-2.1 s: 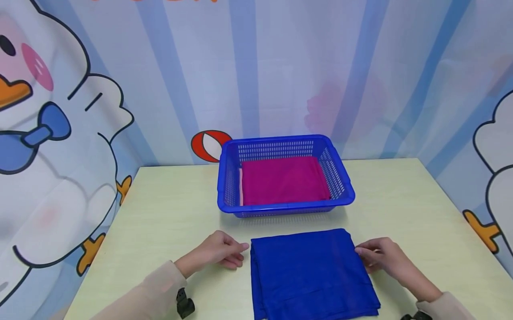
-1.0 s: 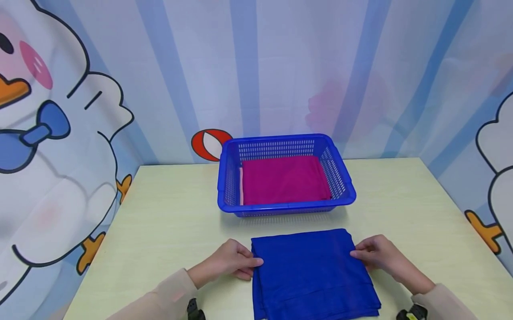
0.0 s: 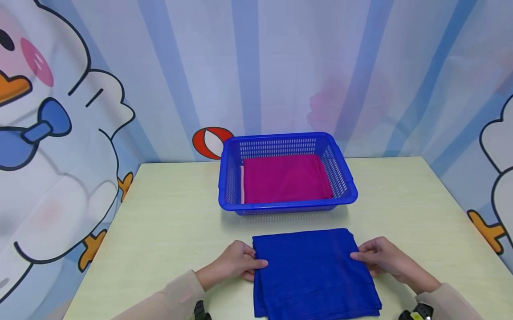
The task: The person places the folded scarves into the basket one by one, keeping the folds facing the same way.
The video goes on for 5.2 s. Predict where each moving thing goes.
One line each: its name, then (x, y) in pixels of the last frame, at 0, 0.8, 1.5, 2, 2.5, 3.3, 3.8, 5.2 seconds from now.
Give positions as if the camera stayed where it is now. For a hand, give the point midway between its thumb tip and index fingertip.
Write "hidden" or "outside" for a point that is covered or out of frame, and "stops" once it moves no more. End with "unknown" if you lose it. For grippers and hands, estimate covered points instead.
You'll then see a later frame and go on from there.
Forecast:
folded blue scarf: (311, 272) (311, 273) (311, 272) (311, 273) (311, 272) (311, 269) (311, 267) (306, 243)
left hand: (263, 257) (263, 255) (265, 254) (264, 254) (264, 253) (261, 250) (260, 247) (249, 224)
right hand: (345, 248) (346, 249) (345, 246) (345, 247) (347, 246) (349, 243) (350, 241) (349, 216)

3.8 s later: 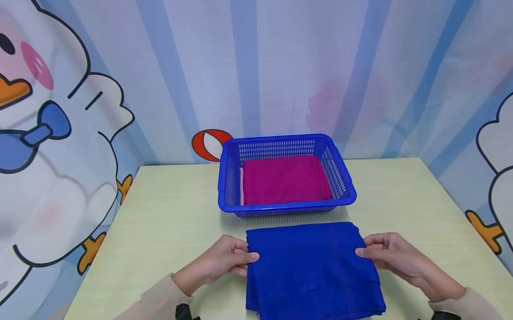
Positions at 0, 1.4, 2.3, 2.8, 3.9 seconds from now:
folded blue scarf: (310, 268) (305, 244) (300, 215) (299, 200) (292, 179)
left hand: (259, 248) (249, 226) (245, 197) (245, 184) (241, 165)
right hand: (349, 241) (348, 217) (341, 191) (339, 179) (331, 160)

